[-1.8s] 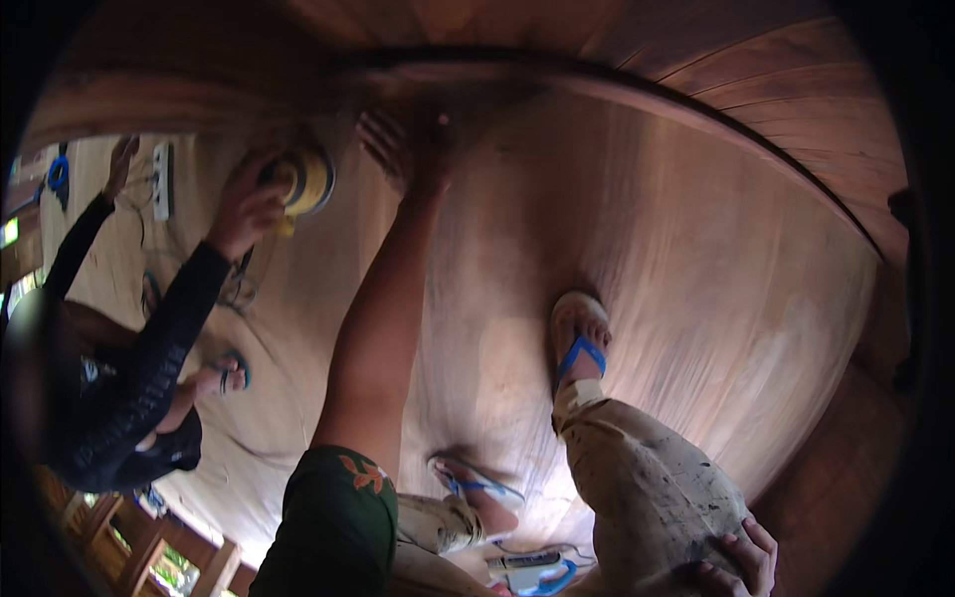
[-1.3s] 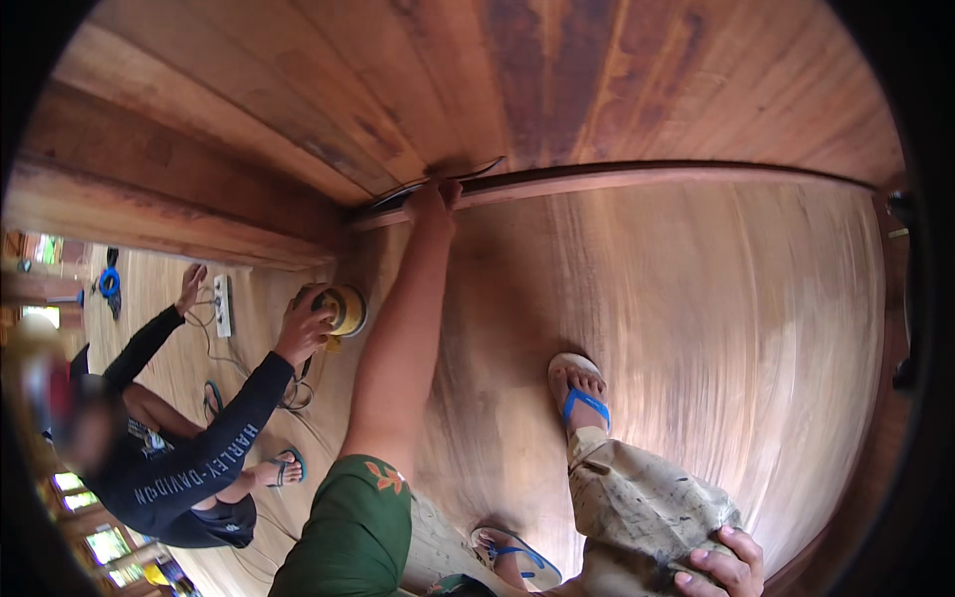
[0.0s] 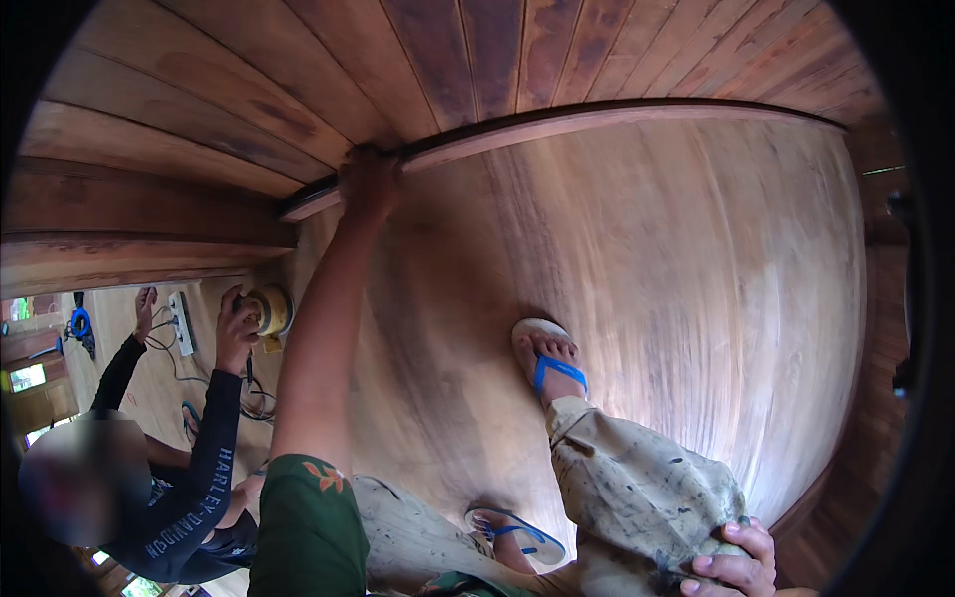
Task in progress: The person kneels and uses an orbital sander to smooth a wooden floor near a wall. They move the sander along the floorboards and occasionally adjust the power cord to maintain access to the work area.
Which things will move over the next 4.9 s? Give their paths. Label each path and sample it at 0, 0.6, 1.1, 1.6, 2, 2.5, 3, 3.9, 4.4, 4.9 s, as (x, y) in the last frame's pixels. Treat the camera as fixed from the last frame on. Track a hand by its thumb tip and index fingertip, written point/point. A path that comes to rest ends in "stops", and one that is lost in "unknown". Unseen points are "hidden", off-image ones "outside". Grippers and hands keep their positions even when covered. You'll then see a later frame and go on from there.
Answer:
left hand: (394, 170)/(389, 154) (408, 155)/(394, 164) (387, 187)/(373, 186) (313, 184)/(297, 202) (336, 224)/(311, 223) (345, 232)/(317, 226) (371, 314)/(331, 306) (366, 435)/(354, 462) (367, 399)/(342, 432) (395, 379)/(356, 421)
right hand: outside/(689, 569) outside/(695, 568) outside/(702, 562) outside/(701, 557) outside/(709, 557) outside/(711, 558) outside/(702, 563) outside/(694, 564) (682, 594)/(700, 546) (694, 587)/(712, 536)

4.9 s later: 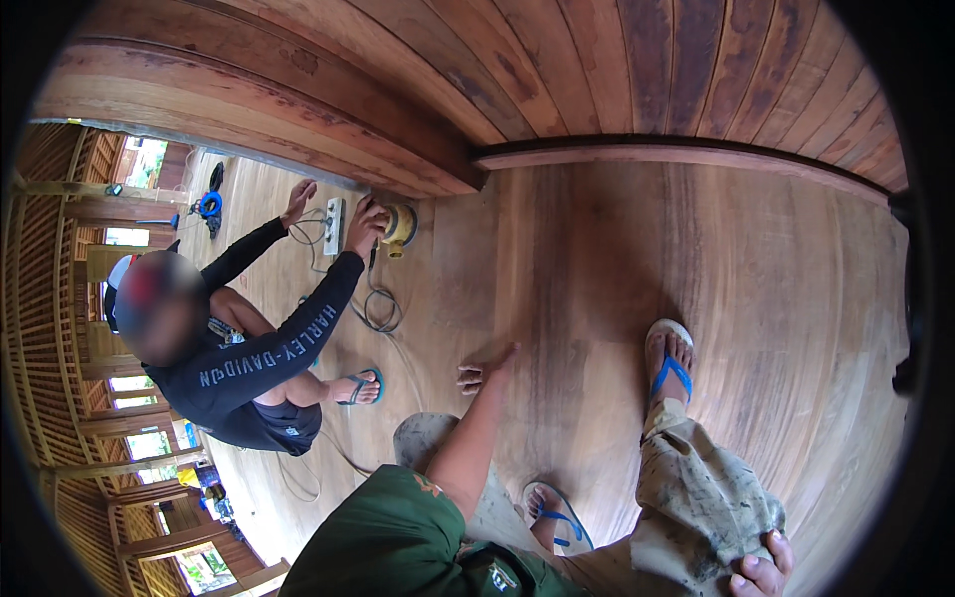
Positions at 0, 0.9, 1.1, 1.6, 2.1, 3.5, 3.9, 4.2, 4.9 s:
left hand: (517, 342)/(463, 369) (525, 351)/(456, 371) (527, 349)/(458, 369) (530, 352)/(463, 368) (533, 353)/(465, 367) (540, 355)/(465, 366) stops
right hand: outside/(752, 558) (734, 588)/(775, 535) (742, 577)/(784, 524) (785, 396)/(810, 374) unknown

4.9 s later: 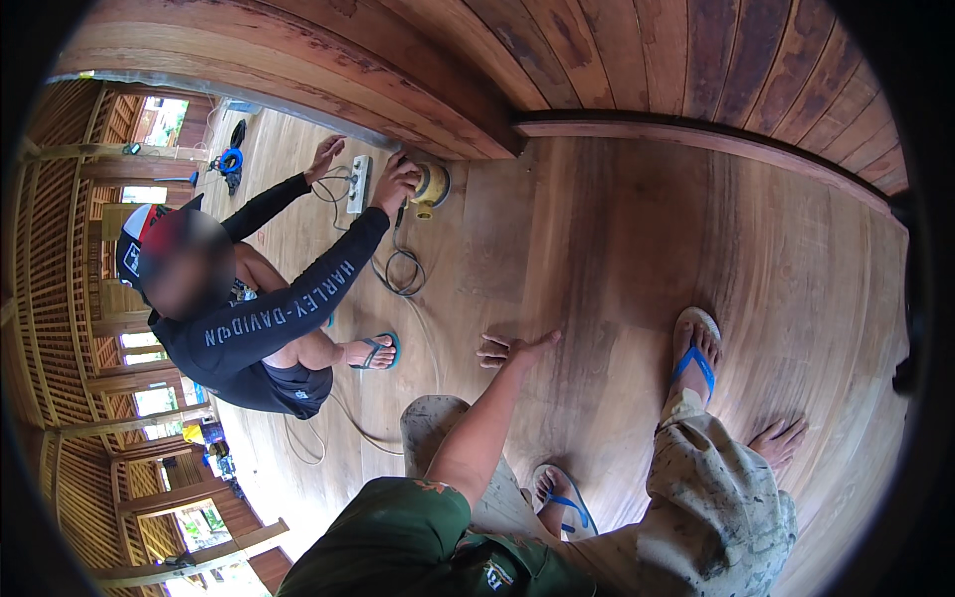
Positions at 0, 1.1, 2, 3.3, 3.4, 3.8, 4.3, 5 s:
yellow and black orbital sander: (425, 184) (425, 184) (425, 184) (515, 222) (515, 215) (533, 195) (533, 171) (528, 179)
black sander power cord: (400, 272) (400, 272) (400, 272) (400, 272) (400, 272) (422, 281) (446, 338) (473, 365)
left hand: (562, 335)/(485, 335) (556, 334)/(497, 329) (543, 336)/(484, 337) (539, 255)/(529, 260) (549, 243)/(538, 247) (600, 238)/(587, 240) (447, 352)/(447, 346) (472, 386)/(472, 386)

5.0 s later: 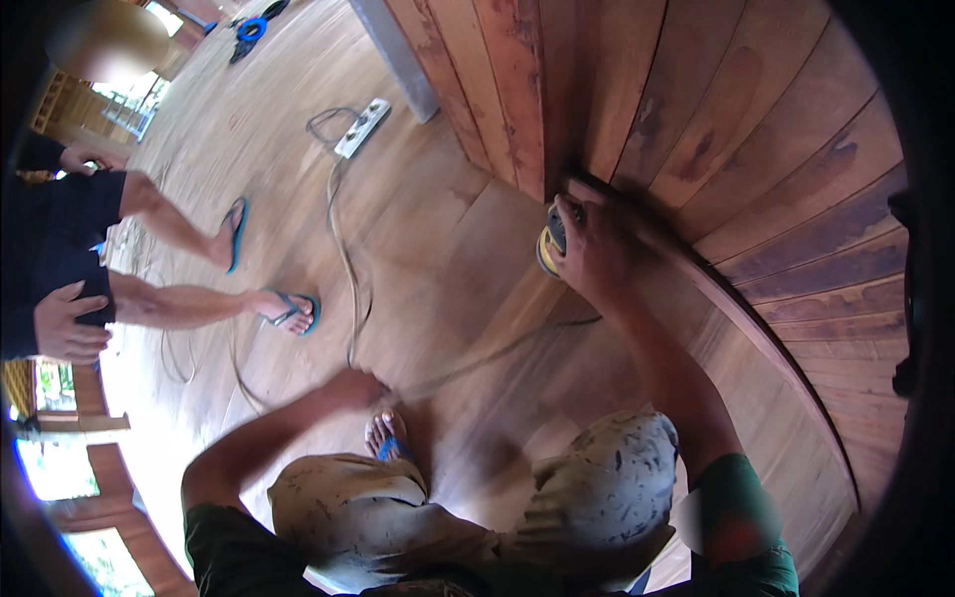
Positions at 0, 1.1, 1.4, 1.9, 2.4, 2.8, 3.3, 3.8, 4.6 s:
yellow and black orbital sander: (558, 242) (428, 193) (406, 171) (370, 140) (410, 157) (406, 160) (356, 136) (400, 165) (388, 161)
black sander power cord: (403, 394) (366, 277) (337, 278) (354, 269) stops
white power strip: (363, 127) (363, 127) (335, 183) (320, 180) stops
left hand: (385, 403)/(382, 401) (369, 270)/(364, 274) (315, 290)/(302, 282) (318, 245)/(297, 270) stops
right hand: (555, 246)/(561, 197) (496, 208)/(503, 162) (479, 198)/(489, 156) (454, 184)/(462, 144) (483, 207)/(495, 166) (481, 211)/(493, 167) (447, 196)/(448, 155) (476, 220)/(486, 176) (469, 222)/(475, 176)

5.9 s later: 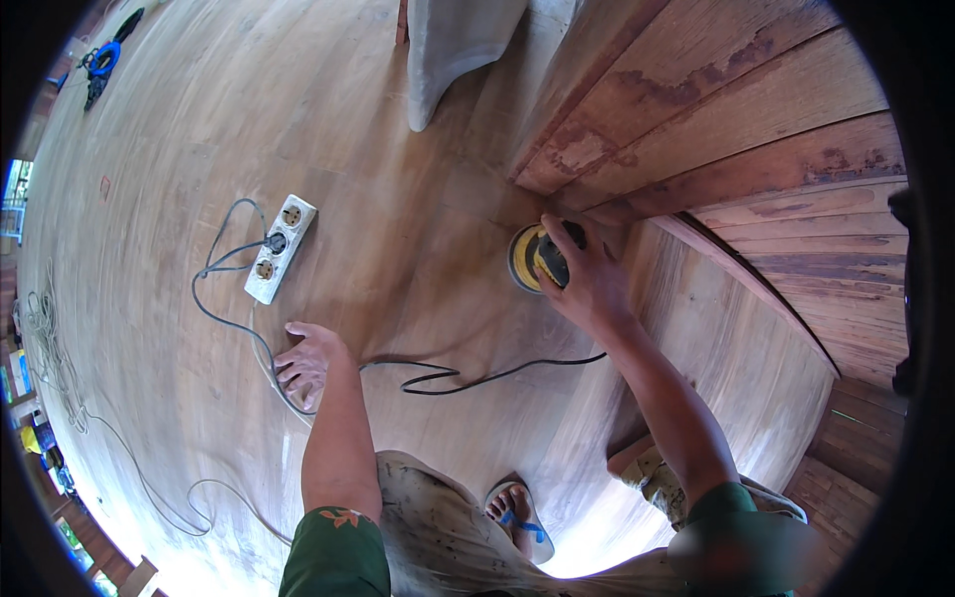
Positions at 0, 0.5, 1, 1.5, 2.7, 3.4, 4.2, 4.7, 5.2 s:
yellow and black orbital sander: (542, 255) (530, 247) (573, 241) (613, 259) (631, 234) (627, 240) (632, 243) (625, 263) (604, 280)
black sander power cord: (392, 361) (392, 361) (392, 361) (387, 344) (468, 462) (465, 459) (468, 459) (474, 461) (476, 462)
left hand: (289, 325)/(275, 367) (289, 324)/(274, 367) (284, 321)/(270, 365) (290, 309)/(257, 351) (417, 457)/(395, 430) (414, 449)/(397, 425) (412, 445)/(399, 437) stops
right hand: (545, 272)/(547, 215) (534, 265)/(537, 208) (577, 250)/(587, 196) (610, 265)/(617, 215) (625, 231)/(632, 185) (622, 241)/(627, 192) (627, 246)/(633, 194) (621, 268)/(624, 216) (600, 287)/(596, 235)

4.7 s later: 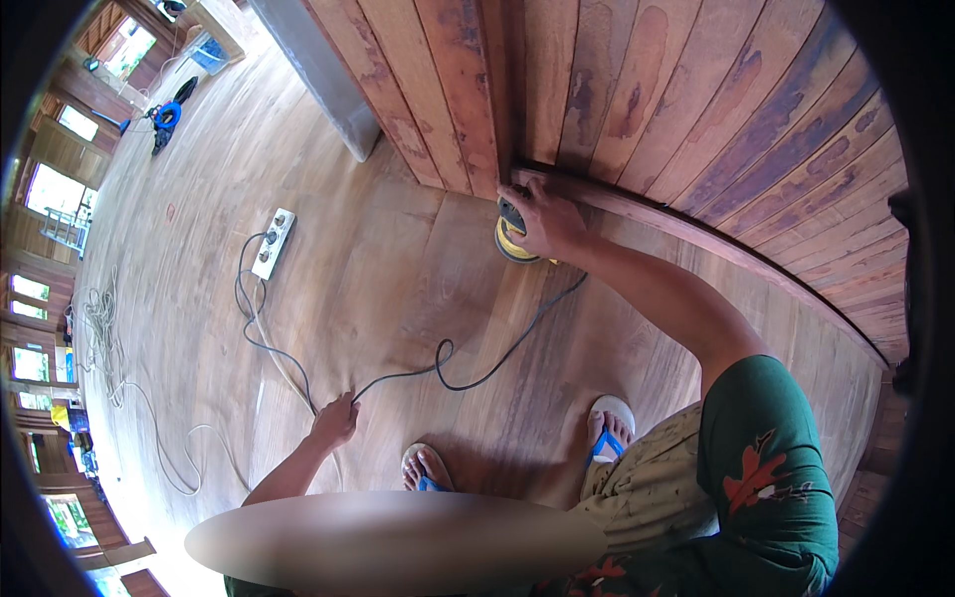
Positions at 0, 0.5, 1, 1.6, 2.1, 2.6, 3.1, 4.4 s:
yellow and black orbital sander: (516, 230) (495, 246) (491, 240) (517, 219) (505, 243) (492, 257) (508, 235) (529, 222)
left hand: (357, 403)/(351, 399) (358, 401)/(351, 400) (356, 403)/(352, 390) (357, 400)/(354, 383) stops
right hand: (513, 235)/(503, 188) (489, 252)/(479, 208) (486, 248)/(474, 204) (512, 225)/(503, 178) (500, 248)/(488, 204) (488, 269)/(472, 227) (502, 241)/(491, 195) (524, 224)/(517, 179)

